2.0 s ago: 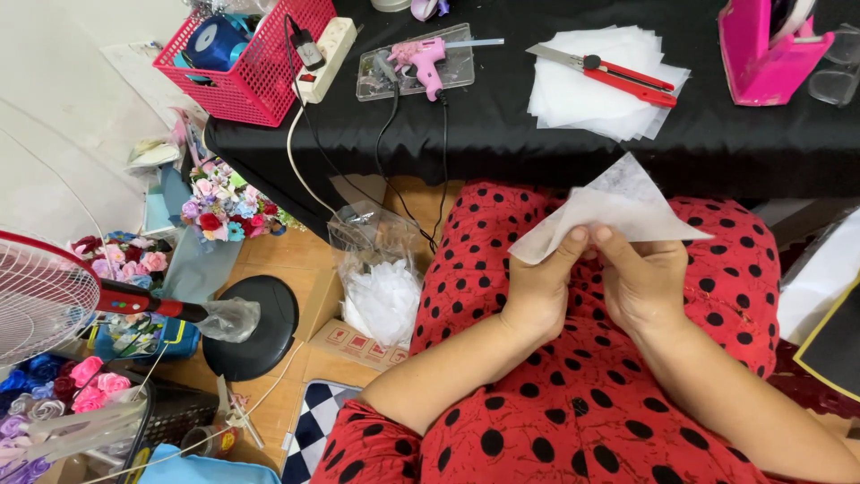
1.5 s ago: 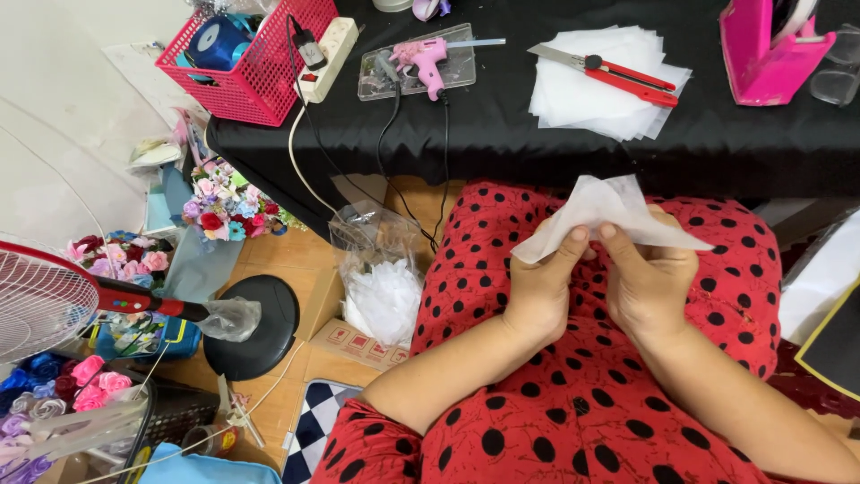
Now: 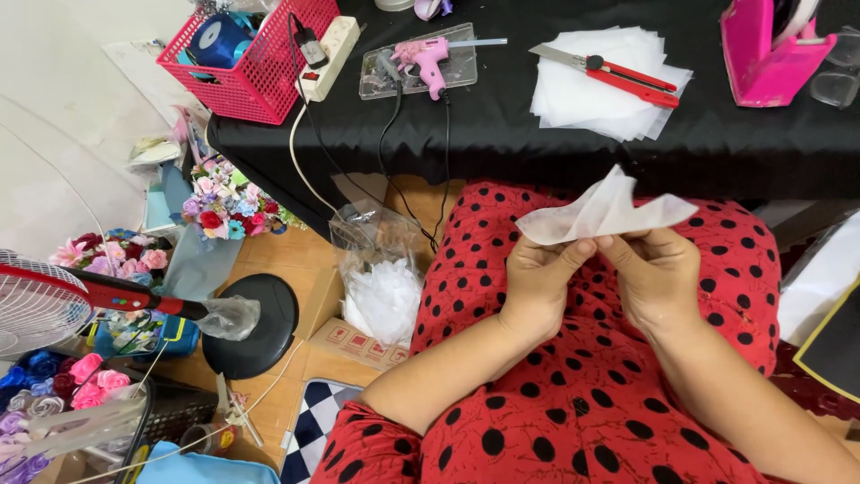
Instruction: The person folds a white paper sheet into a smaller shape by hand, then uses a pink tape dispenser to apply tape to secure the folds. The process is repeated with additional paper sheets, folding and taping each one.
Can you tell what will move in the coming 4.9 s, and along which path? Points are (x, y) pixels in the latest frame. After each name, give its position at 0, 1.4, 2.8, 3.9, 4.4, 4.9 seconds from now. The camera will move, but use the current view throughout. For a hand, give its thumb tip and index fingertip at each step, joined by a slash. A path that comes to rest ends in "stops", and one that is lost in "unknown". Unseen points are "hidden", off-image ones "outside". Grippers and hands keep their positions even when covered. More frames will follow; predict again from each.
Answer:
white paper sheet: (605, 212) (614, 233) (614, 247) (611, 263) (601, 239) (564, 202)
left hand: (591, 237)/(580, 222) (589, 242)/(590, 233) (589, 258)/(596, 250) (573, 260)/(583, 263) (582, 255)/(590, 244) (574, 228)/(576, 229)
right hand: (599, 234)/(611, 228) (615, 241)/(614, 235) (613, 242)/(630, 233) (604, 295)/(612, 238) (678, 227)/(677, 208) (579, 238)/(593, 241)

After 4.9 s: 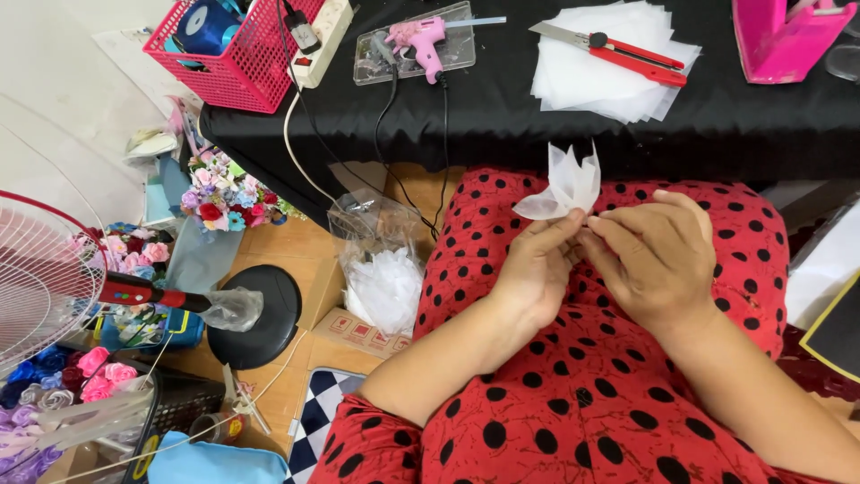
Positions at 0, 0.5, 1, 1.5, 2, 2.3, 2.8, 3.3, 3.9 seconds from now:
white paper sheet: (567, 187) (590, 189) (590, 206) (568, 208) (569, 197) (578, 202) (592, 212) (582, 219) (564, 198)
left hand: (578, 213)/(580, 214) (591, 223)/(590, 220) (605, 236)/(608, 204) (594, 232)/(592, 215) (591, 224)/(592, 221) (596, 233)/(593, 222) (601, 248)/(608, 224) (601, 252)/(606, 230) (585, 228)/(585, 213)
right hand: (583, 224)/(597, 226) (603, 220)/(602, 222) (612, 231)/(615, 220) (599, 234)/(600, 227) (601, 218)/(605, 220) (609, 223)/(613, 226) (615, 245)/(606, 244) (613, 248)/(600, 248) (591, 227)/(603, 224)

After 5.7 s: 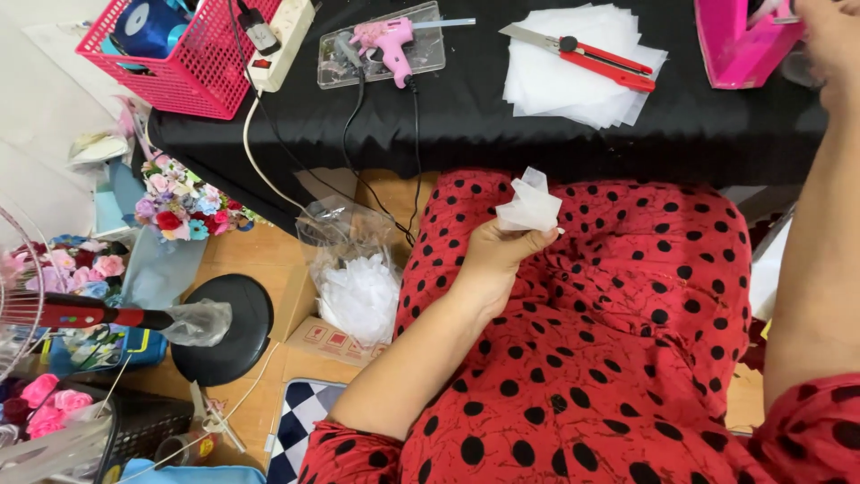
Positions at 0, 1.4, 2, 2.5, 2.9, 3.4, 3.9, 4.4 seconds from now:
white paper sheet: (529, 206) (528, 203) (528, 202) (526, 198) (521, 192) (522, 193) (548, 215) (563, 224)
left hand: (553, 232)/(545, 210) (550, 233)/(546, 213) (550, 232)/(546, 213) (548, 228)/(545, 211) (545, 219)/(543, 201) (547, 227)/(545, 211) (566, 254)/(565, 229) (574, 264)/(572, 233)
right hand: (794, 7)/(816, 33) (814, 10)/(813, 20) (810, 34)/(820, 40) (795, 37)/(798, 49) (788, 49)/(795, 57) (600, 253)/(601, 261) (586, 260)/(591, 265) (588, 256)/(602, 260)

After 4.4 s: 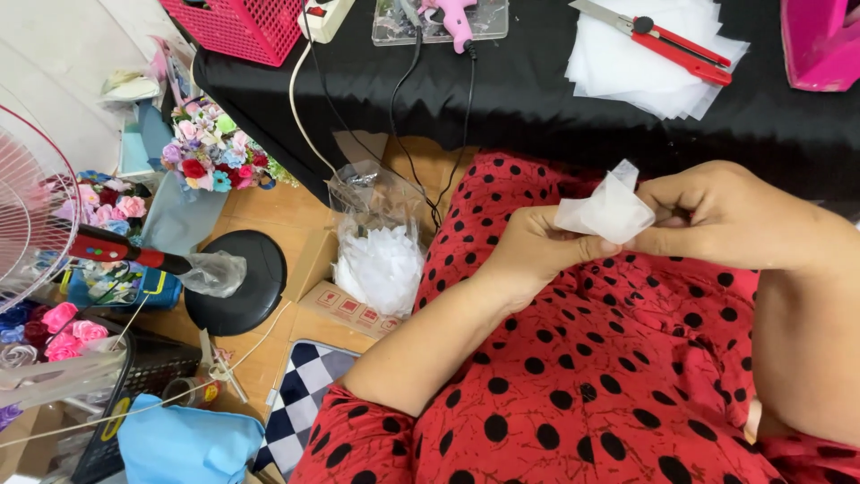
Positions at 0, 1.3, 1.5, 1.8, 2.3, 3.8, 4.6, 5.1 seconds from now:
white paper sheet: (607, 210) (596, 195) (598, 195) (602, 192) (587, 190) (581, 193) (579, 188) (583, 195)
left hand: (614, 250)/(615, 219) (620, 232)/(614, 214) (621, 232)/(616, 214) (621, 230)/(621, 217) (608, 219)/(609, 209) (611, 218)/(602, 195) (594, 217)/(595, 205) (601, 221)/(598, 201)
right hand: (628, 245)/(641, 250) (634, 250)/(627, 231) (630, 232)/(628, 235) (637, 233)/(629, 239) (615, 226)/(640, 223) (606, 225)/(618, 204) (609, 229)/(616, 214) (628, 226)/(614, 221)

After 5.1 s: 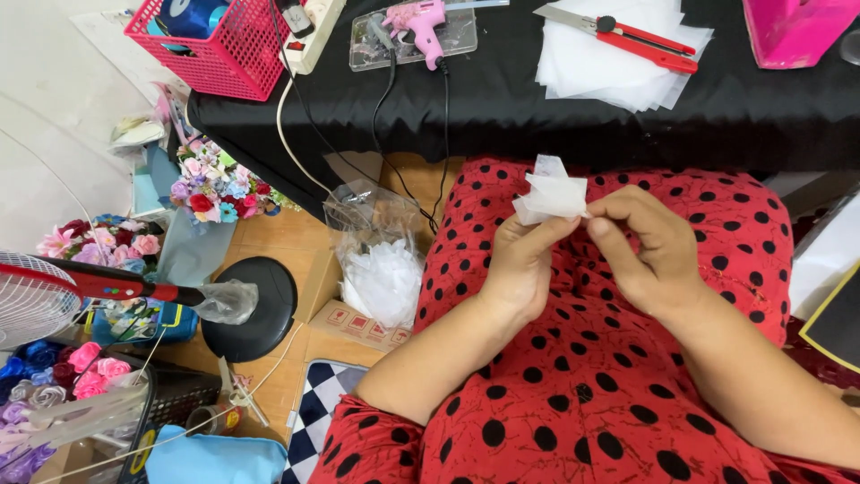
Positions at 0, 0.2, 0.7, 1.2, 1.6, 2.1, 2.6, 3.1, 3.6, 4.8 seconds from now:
white paper sheet: (552, 194) (548, 190) (546, 187) (550, 190) (544, 188) (556, 191) (559, 192) (547, 186) (549, 189) (523, 223)
left hand: (573, 218)/(568, 198) (570, 213)/(565, 196) (567, 211)/(565, 197) (570, 216)/(567, 200) (565, 212)/(563, 200) (571, 220)/(573, 209) (572, 224)/(575, 213) (566, 215)/(563, 203) (568, 218)/(565, 203) (520, 236)/(518, 224)
right hand: (597, 219)/(585, 216) (584, 227)/(592, 197) (576, 225)/(603, 202) (589, 211)/(599, 206) (587, 215)/(593, 211) (581, 220)/(600, 209) (584, 221)/(595, 214) (572, 249)/(593, 186) (579, 220)/(596, 204) (535, 236)/(538, 215)

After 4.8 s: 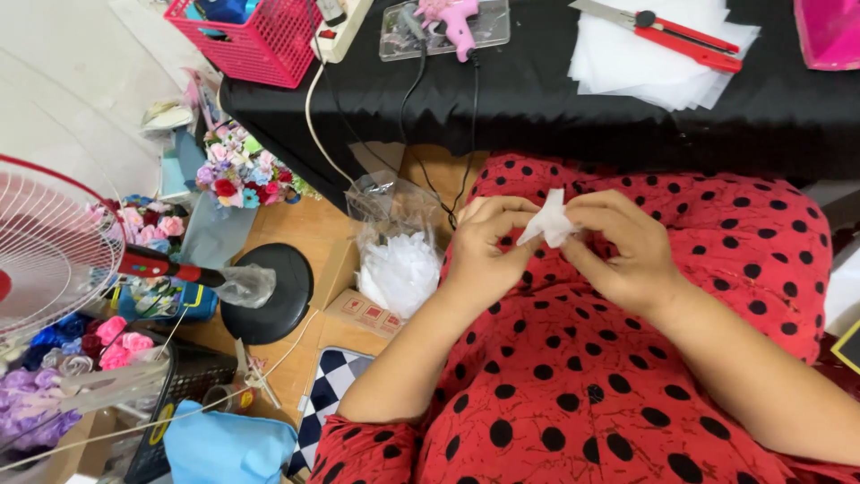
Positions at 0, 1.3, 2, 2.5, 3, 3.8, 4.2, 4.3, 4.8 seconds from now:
white paper sheet: hidden hidden (645, 43) (628, 41) (620, 7) (591, 185) (620, 195) (615, 198) (611, 195)
left hand: (546, 234)/(545, 221) (410, 259)/(392, 229) (514, 262)/(499, 232) (533, 265)/(519, 237) (561, 208)/(568, 173) (489, 170)/(611, 160) (620, 242)/(614, 169) (619, 232)/(613, 178) (589, 203)/(592, 187)
right hand: (561, 235)/(566, 214) (466, 227)/(455, 199) (637, 80)/(632, 54) (656, 42)/(653, 16) (638, 50)/(644, 28) (592, 199)/(626, 120) (622, 204)/(648, 116) (618, 210)/(644, 120) (621, 199)/(654, 117)

